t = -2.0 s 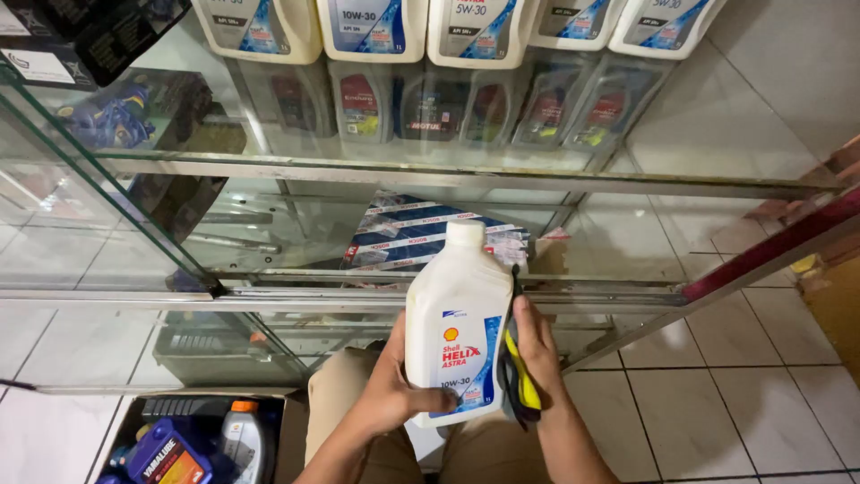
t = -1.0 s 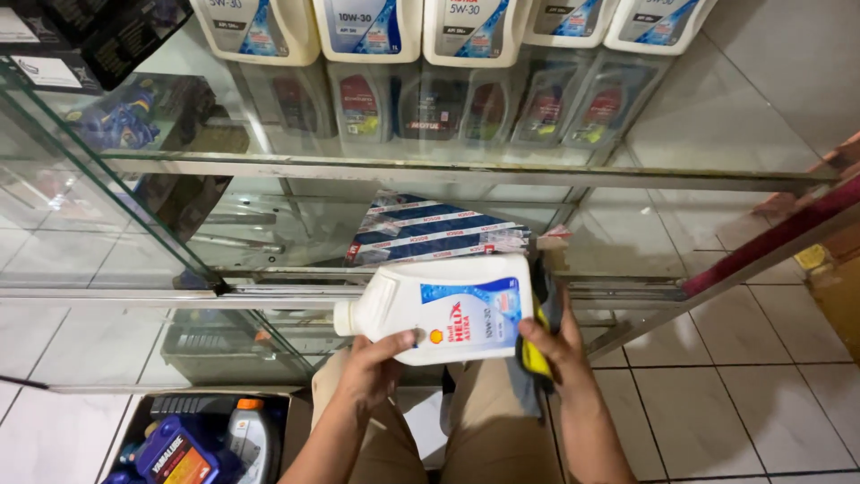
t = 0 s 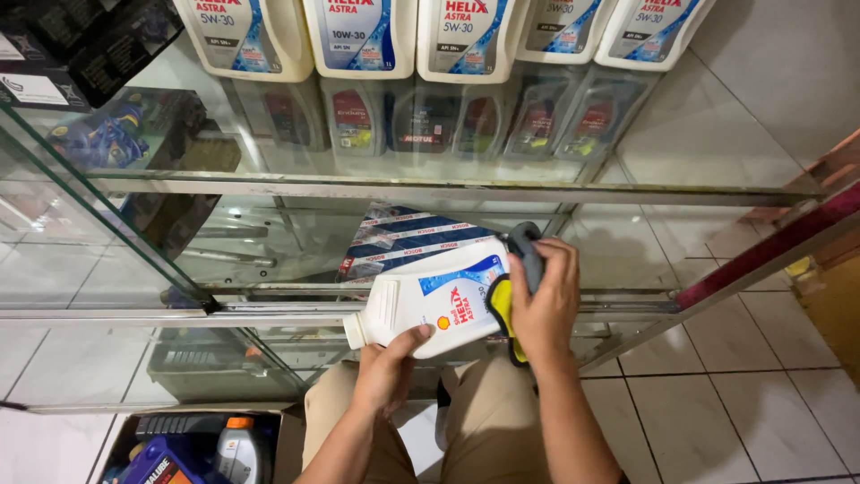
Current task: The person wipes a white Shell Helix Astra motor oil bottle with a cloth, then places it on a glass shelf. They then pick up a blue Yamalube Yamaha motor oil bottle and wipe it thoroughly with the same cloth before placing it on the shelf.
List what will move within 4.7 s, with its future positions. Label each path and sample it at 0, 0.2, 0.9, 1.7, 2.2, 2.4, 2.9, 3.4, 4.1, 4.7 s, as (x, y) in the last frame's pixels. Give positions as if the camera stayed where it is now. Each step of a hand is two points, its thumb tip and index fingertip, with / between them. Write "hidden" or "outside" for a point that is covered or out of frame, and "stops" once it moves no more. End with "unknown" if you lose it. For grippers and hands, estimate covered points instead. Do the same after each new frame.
white Shell Helix Astra 10W-30 oil bottle: (435, 298) (432, 302) (428, 308) (436, 308) (448, 342) (453, 355) (438, 307) (451, 315) (446, 319) (459, 296)
grey and yellow cloth: (516, 285) (499, 263) (485, 274) (502, 322) (544, 365) (549, 360) (501, 389) (576, 313) (468, 289) (429, 330)
left hand: (422, 331)/(416, 300) (424, 332)/(415, 299) (422, 336)/(414, 300) (424, 343)/(420, 310) (414, 370)/(416, 330) (412, 374)/(409, 326) (469, 372)/(408, 305) (444, 383)/(421, 312) (430, 364)/(438, 352) (442, 377)/(432, 344)
right hand: (512, 257)/(536, 247) (464, 269)/(478, 241) (463, 270)/(462, 242) (513, 293)/(531, 254) (557, 324)/(550, 306) (533, 354)/(536, 292) (508, 340)/(518, 309) (588, 284)/(644, 275) (449, 305)/(458, 262) (408, 343)/(388, 325)

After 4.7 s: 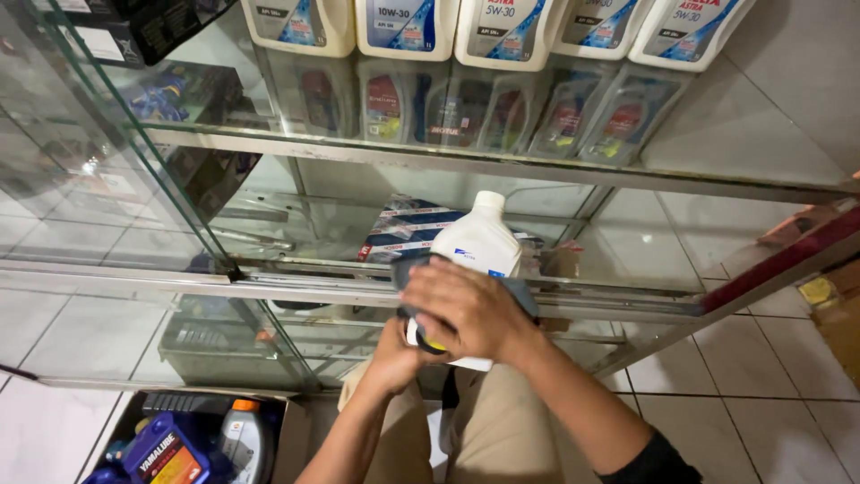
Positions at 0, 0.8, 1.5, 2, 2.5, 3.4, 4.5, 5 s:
white Shell Helix Astra 10W-30 oil bottle: (470, 278) (455, 279) (462, 273) (453, 279) (459, 280) (459, 284) (459, 280) (465, 284)
grey and yellow cloth: (443, 298) (478, 239) (454, 266) (456, 221) (498, 242) (474, 229) (456, 226) (488, 240)
left hand: (448, 355)/(441, 324) (452, 341)/(446, 308) (449, 345)/(444, 317) (452, 327)/(447, 306) (454, 335)/(452, 313) (458, 347)/(453, 315) (460, 333)/(455, 312) (464, 333)/(460, 312)
right hand: (422, 309)/(404, 290) (451, 259)/(476, 216) (423, 297)/(431, 239) (436, 229)/(451, 201) (476, 220)/(482, 228) (459, 219)/(470, 189) (450, 237)/(451, 204) (484, 252)/(483, 220)

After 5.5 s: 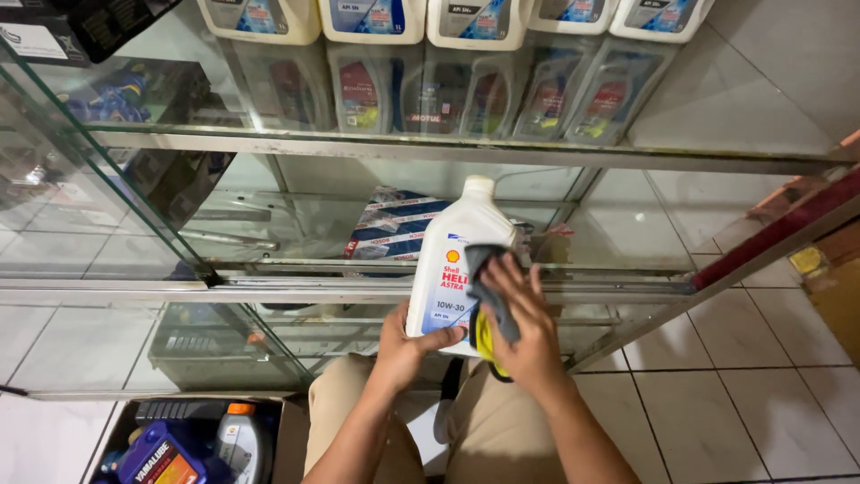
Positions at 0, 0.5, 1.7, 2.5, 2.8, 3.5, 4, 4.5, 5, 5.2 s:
white Shell Helix Astra 10W-30 oil bottle: (458, 273) (459, 264) (467, 296) (459, 271) (453, 260) (451, 258) (451, 254) (450, 255) (462, 256) (462, 271)
grey and yellow cloth: (489, 307) (437, 295) (502, 356) (488, 292) (485, 270) (487, 283) (483, 280) (484, 286) (444, 269) (460, 225)
left hand: (456, 334)/(450, 309) (445, 341)/(439, 306) (456, 380)/(452, 338) (464, 344)/(455, 315) (458, 327)/(450, 303) (463, 326)/(457, 301) (457, 327)/(451, 301) (463, 328)/(457, 300) (465, 334)/(452, 304) (469, 328)/(460, 308)
right hand: (488, 305)/(486, 278) (439, 307)/(418, 280) (497, 337)/(518, 288) (482, 289)/(504, 245) (472, 262)/(502, 225) (478, 263)/(506, 229) (472, 269)/(502, 234) (477, 260)/(500, 219) (409, 285)/(402, 245) (445, 205)/(446, 184)

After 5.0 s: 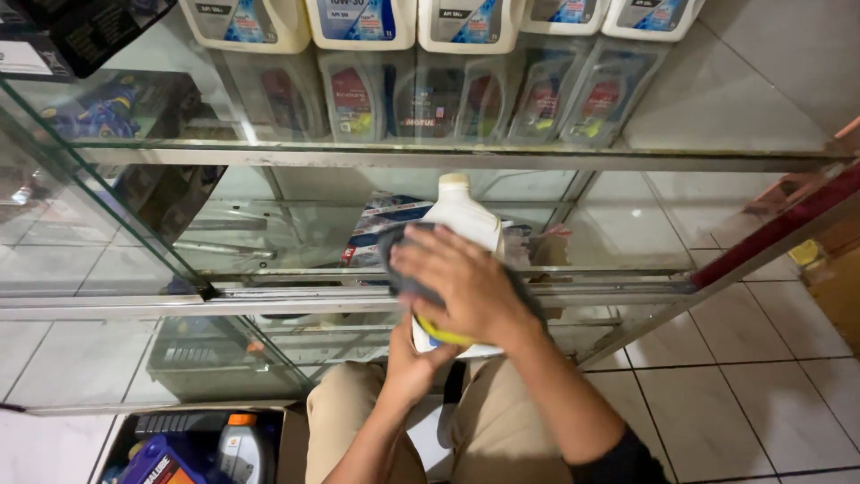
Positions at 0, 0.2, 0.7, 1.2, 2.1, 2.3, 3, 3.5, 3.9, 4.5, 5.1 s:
white Shell Helix Astra 10W-30 oil bottle: (456, 266) (455, 282) (467, 281) (456, 313) (424, 356) (424, 357) (408, 364) (435, 363) (446, 386) (478, 332) (460, 329)
grey and yellow cloth: (437, 282) (452, 237) (485, 342) (499, 417) (539, 354) (639, 334) (459, 337) (497, 422) (536, 391) (519, 422) (619, 248)
left hand: (460, 345)/(447, 315) (464, 339)/(455, 318) (458, 353)/(445, 321) (489, 404)/(452, 350) (411, 389)/(406, 348) (412, 391)/(406, 350) (428, 416)/(412, 355) (422, 410)/(412, 350) (410, 395)/(416, 344) (487, 411)/(441, 325) (404, 355)/(459, 334)
right hand: (402, 299)/(394, 259) (436, 218)/(436, 196) (476, 359)/(500, 314) (542, 392)/(516, 363) (559, 338)/(560, 349) (672, 336)/(663, 298) (459, 381)/(455, 330) (524, 382)/(510, 362) (533, 441)/(527, 359) (486, 441)/(526, 417) (631, 267)/(634, 245)

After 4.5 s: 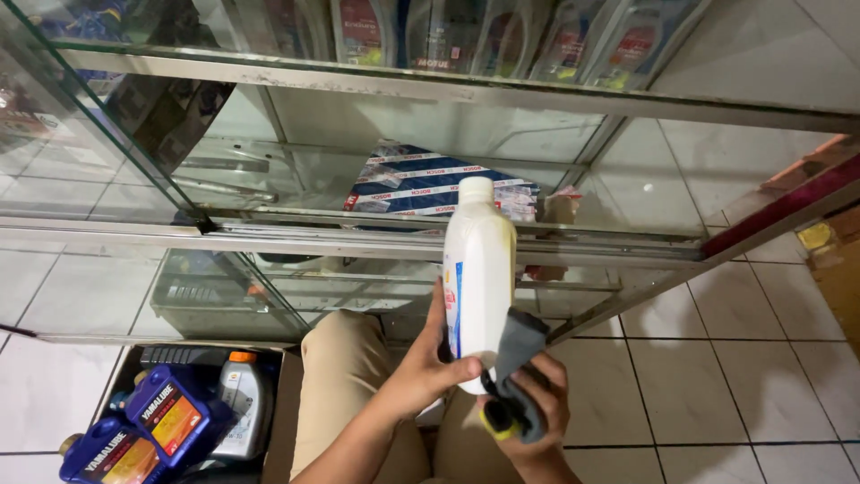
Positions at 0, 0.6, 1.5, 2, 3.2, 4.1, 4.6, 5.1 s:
white Shell Helix Astra 10W-30 oil bottle: (478, 285) (460, 282) (445, 282) (441, 269) (480, 350) (465, 329) (463, 327) (435, 266)
grey and yellow cloth: (513, 376) (637, 205) (456, 215) (488, 217) (552, 255) (509, 270) (466, 266) (490, 326)
left hand: (481, 364)/(440, 277) (400, 303)/(458, 288) (389, 286)/(442, 277) (386, 276)/(453, 266) (428, 401)/(464, 371) (473, 409)/(465, 341) (472, 404)/(440, 343) (408, 308)/(410, 304)
right hand: (478, 393)/(521, 372) (648, 226)/(653, 204) (449, 238)/(466, 206) (479, 237)/(499, 201) (548, 256)/(557, 249) (512, 284)/(512, 253) (437, 292)/(444, 241) (478, 361)/(487, 332)

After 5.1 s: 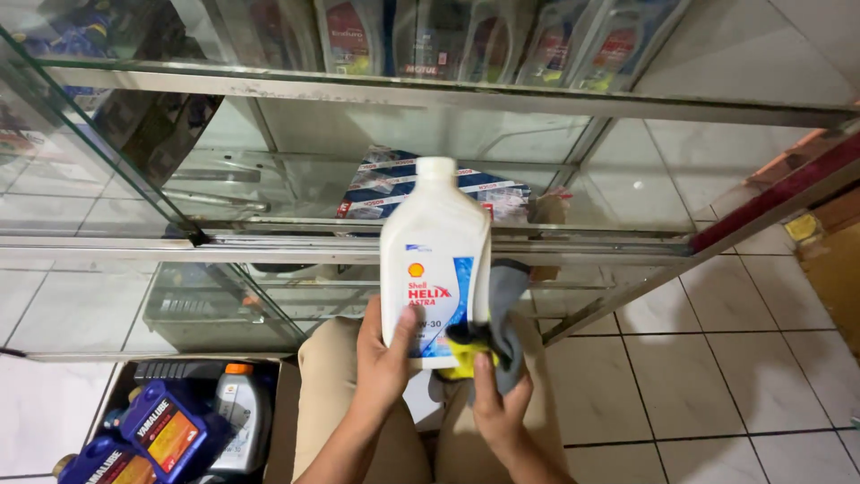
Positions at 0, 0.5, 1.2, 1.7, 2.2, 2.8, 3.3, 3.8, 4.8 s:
white Shell Helix Astra 10W-30 oil bottle: (435, 269) (470, 279) (450, 214) (450, 200) (452, 205) (444, 205) (452, 205) (453, 214) (454, 248)
grey and yellow cloth: (492, 327) (567, 295) (542, 207) (469, 208) (459, 226) (515, 219) (456, 198) (529, 227) (516, 181)
left hand: (410, 311)/(412, 308) (446, 326)/(393, 266) (424, 179)/(405, 160) (408, 183)/(397, 165) (408, 179)/(397, 167) (418, 176)/(403, 166) (420, 178)/(406, 168) (419, 178)/(400, 164) (429, 201)/(398, 182)
right hand: (482, 362)/(489, 333) (550, 306)/(572, 269) (527, 209)/(557, 184) (431, 233)/(433, 187) (408, 262)/(429, 205) (509, 237)/(530, 196) (452, 232)/(467, 176) (522, 174)/(530, 177) (545, 185)/(508, 185)

